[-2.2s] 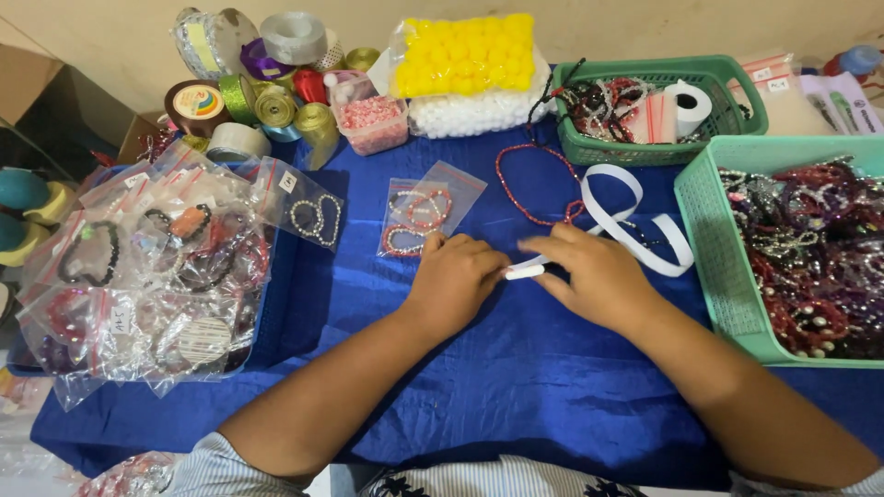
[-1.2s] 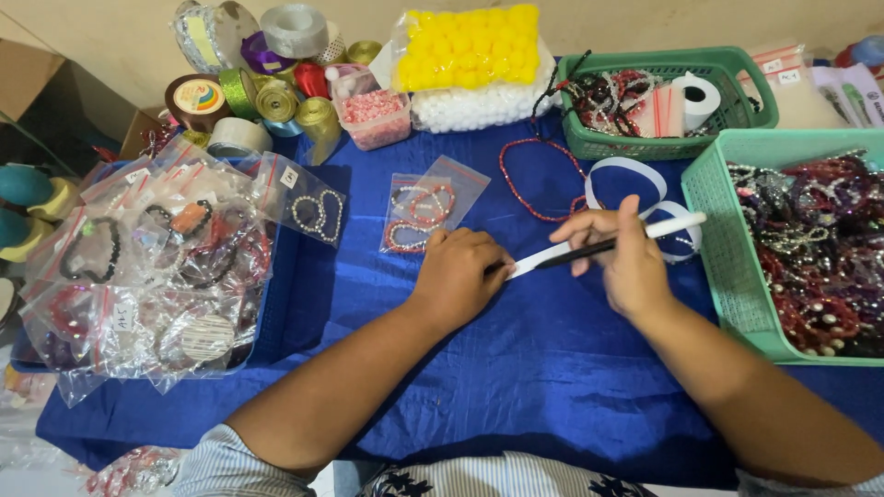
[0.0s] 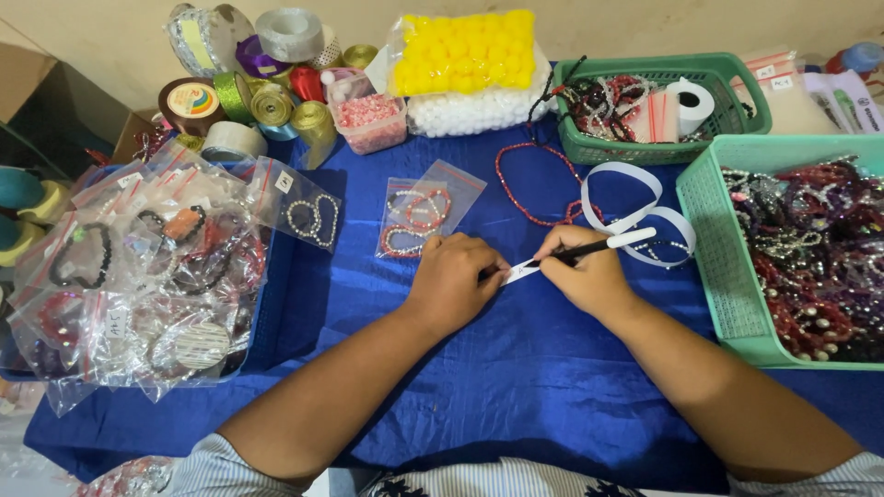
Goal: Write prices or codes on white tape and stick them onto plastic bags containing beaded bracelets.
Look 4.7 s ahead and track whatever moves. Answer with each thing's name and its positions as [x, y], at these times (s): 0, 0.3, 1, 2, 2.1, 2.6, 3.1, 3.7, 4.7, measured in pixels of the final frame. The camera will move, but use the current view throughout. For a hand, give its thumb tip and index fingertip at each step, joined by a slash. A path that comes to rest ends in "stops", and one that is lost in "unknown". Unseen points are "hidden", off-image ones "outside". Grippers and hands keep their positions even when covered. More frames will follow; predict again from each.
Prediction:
black marker with white cap: [591, 248] [591, 249] [611, 245] [499, 228] stops
white label tape roll with loose strip: [522, 271] [522, 271] [531, 266] [522, 265] [518, 265] [517, 269] [514, 268] [517, 269] [452, 266]
left hand: [504, 278]/[501, 274] [505, 277]/[503, 274] [505, 279]/[501, 276] [503, 272]/[502, 272] [503, 271]/[504, 272] [503, 275]/[512, 272] [501, 274]/[508, 271] [500, 275]/[509, 269] [427, 199]/[412, 178]
right hand: [543, 259]/[542, 259] [542, 260]/[542, 260] [554, 235]/[555, 229] [519, 281]/[531, 265] [514, 280]/[530, 263] [512, 281]/[528, 262] [517, 276]/[525, 258] [532, 277]/[524, 262] [486, 231]/[485, 224]

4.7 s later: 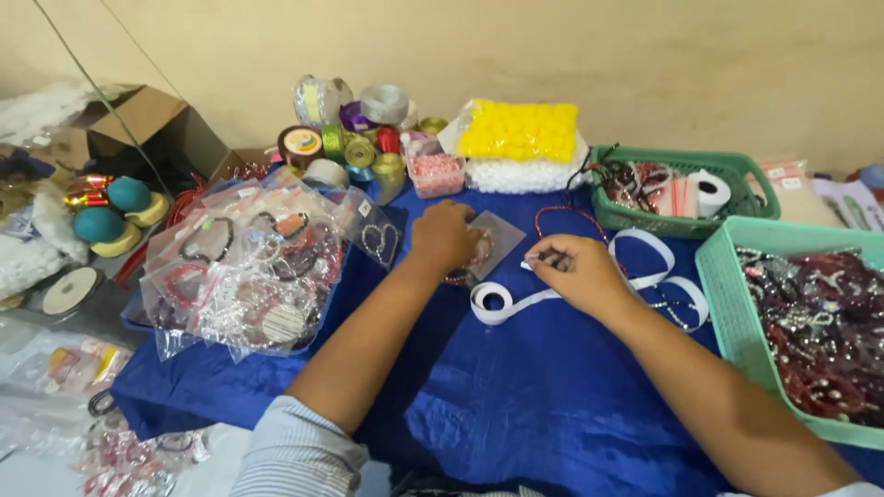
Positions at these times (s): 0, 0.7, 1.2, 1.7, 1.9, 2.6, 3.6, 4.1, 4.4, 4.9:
zip bag with red bead bracelet: [488, 243] [491, 244] [512, 239] [513, 235] [514, 238] [517, 237] [503, 221] [414, 193] [305, 184] [261, 227]
left hand: [481, 235]/[471, 217] [500, 222]/[487, 219] [517, 210]/[512, 207] [519, 213]/[515, 201] [519, 213]/[518, 204] [519, 212]/[519, 203] [492, 217]/[491, 208] [390, 213]/[367, 186] [274, 207]/[241, 183] [306, 218]/[229, 171]
right hand: [531, 266]/[530, 261] [518, 229]/[519, 223] [530, 220]/[527, 212] [538, 211]/[553, 191] [531, 215]/[547, 195] [532, 218]/[546, 195] [518, 227]/[525, 210] [437, 194]/[434, 174] [335, 175]/[333, 153] [350, 202]/[342, 175]

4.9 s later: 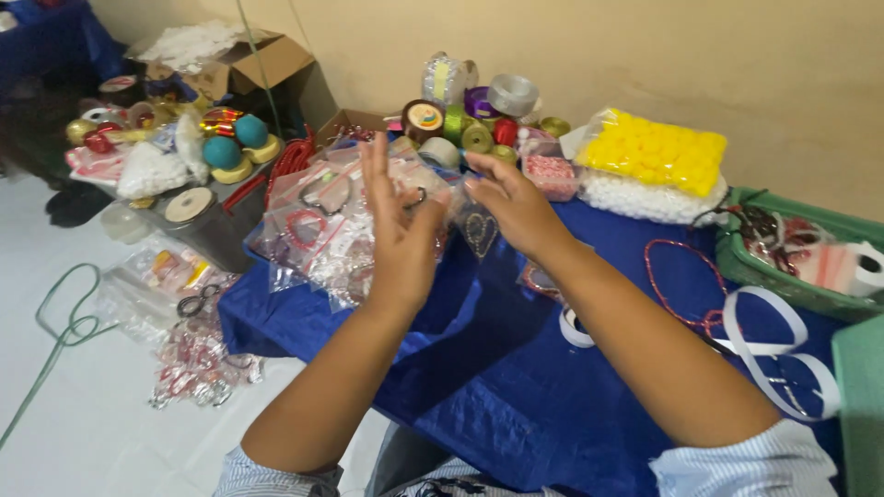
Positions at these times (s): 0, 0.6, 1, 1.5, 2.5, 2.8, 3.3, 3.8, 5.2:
black marker with white cap: hidden hidden [678, 319] [756, 334] [698, 361] [755, 337] [738, 339] [732, 339] [754, 341]
white label tape roll with loose strip: [575, 327] [575, 327] [651, 348] [653, 350] [641, 343] stops
left hand: [442, 196]/[380, 134] [668, 295]/[665, 220] [640, 348]/[643, 319] [645, 342]/[643, 338] stops
right hand: [471, 187]/[466, 158] [679, 302]/[679, 284] [689, 332]/[694, 319] [711, 314]/[729, 304] [679, 345]/[684, 340] [714, 317]/[708, 299] [685, 336]/[697, 333] [681, 337]/[693, 333] [693, 333]/[708, 331]

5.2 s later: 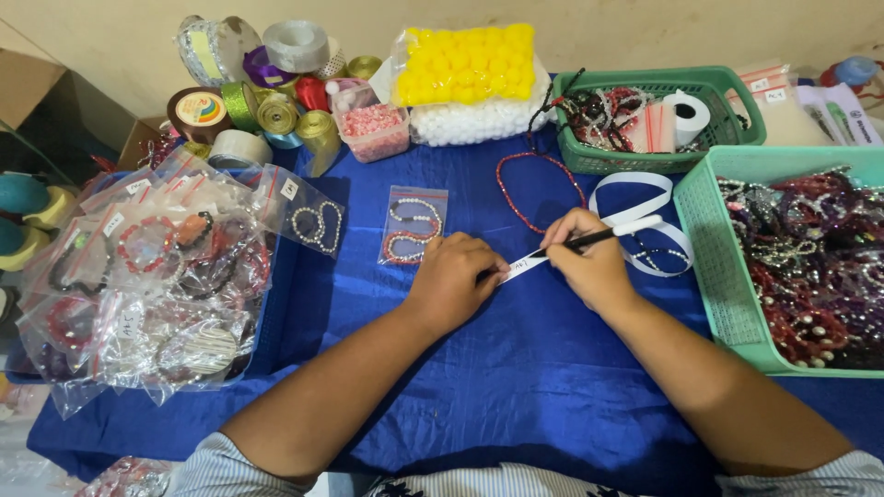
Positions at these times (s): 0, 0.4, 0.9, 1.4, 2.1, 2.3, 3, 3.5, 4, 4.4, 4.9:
black marker with white cap: [597, 237] [549, 214] [528, 202] stops
white label tape roll with loose strip: [521, 266] [523, 264] [516, 262] [515, 263] [509, 264] [509, 265] [513, 265] [511, 264] [515, 261] [504, 250] [451, 271]
left hand: [500, 280]/[502, 272] [503, 284]/[499, 275] [500, 270]/[501, 269] [500, 269]/[509, 267] [494, 269]/[508, 261] [495, 270]/[509, 263] [500, 274]/[511, 266] [497, 276]/[508, 265] [513, 272]/[510, 262] [497, 257]/[495, 254] [447, 226]/[445, 219]
right hand: [549, 248]/[559, 242] [553, 225]/[546, 193] [527, 257]/[526, 240] [512, 276]/[517, 252] [521, 269]/[521, 251] [523, 269]/[519, 253] [515, 275]/[522, 255] [526, 269]/[523, 253] [519, 269]/[522, 253] [514, 265]/[512, 238] [456, 223]/[449, 192]

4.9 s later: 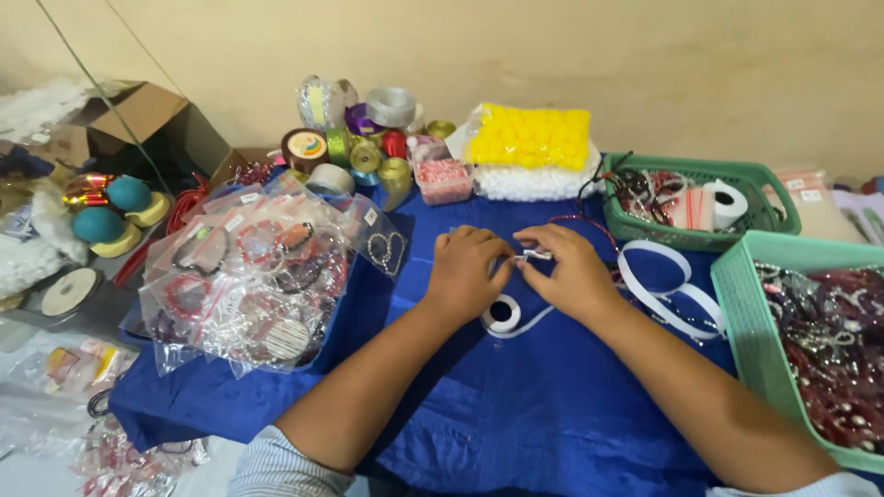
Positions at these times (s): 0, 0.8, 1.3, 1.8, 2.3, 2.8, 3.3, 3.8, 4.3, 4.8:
zip bag with red and silver beads: [476, 266] [474, 274] [477, 261] [479, 256] [477, 257] [479, 256] [479, 255] [481, 253] [480, 246] [475, 225]
left hand: [511, 265]/[509, 259] [479, 246]/[474, 239] [481, 226]/[466, 209] [487, 230]/[473, 208] [491, 237]/[474, 210] [489, 231]/[472, 203] [488, 232]/[472, 205] [487, 235]/[472, 206] [484, 232]/[472, 212] [469, 231]/[456, 216]
right hand: [520, 263]/[519, 236] [505, 239]/[506, 219] [505, 233]/[504, 212] [504, 235]/[504, 208] [503, 236]/[497, 208] [501, 232]/[511, 201] [499, 236]/[508, 202] [502, 231]/[512, 202] [509, 228]/[517, 200] [495, 240]/[502, 220]

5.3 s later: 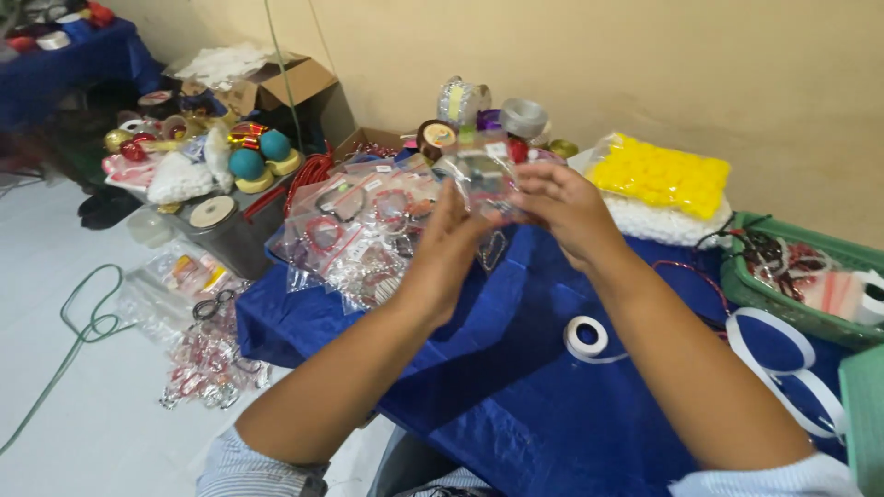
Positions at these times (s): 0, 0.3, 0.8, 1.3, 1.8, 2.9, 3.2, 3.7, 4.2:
black marker with white cap: [698, 309] [698, 309] [698, 309] [698, 309] [698, 309] [698, 309] [680, 305] [681, 300] [710, 288]
white label tape roll with loose strip: [586, 337] [586, 337] [586, 337] [586, 337] [625, 362] [640, 330] stops
zip bag with red and silver beads: [483, 179] [388, 203] stops
left hand: [485, 217]/[455, 178] [397, 193]/[323, 150] [560, 279]/[531, 200] [663, 370]/[680, 312] [614, 377]/[623, 341] [641, 350]/[645, 322] [644, 311]/[642, 295] [652, 297]/[654, 292] [649, 284]/[650, 278]
right hand: [521, 198]/[519, 173] [444, 171]/[443, 147] [560, 264]/[559, 237] [698, 341]/[698, 324] [673, 357]/[677, 340] [692, 341]/[700, 329] [692, 315]/[690, 297] [697, 316]/[686, 297] [713, 302]/[713, 287]

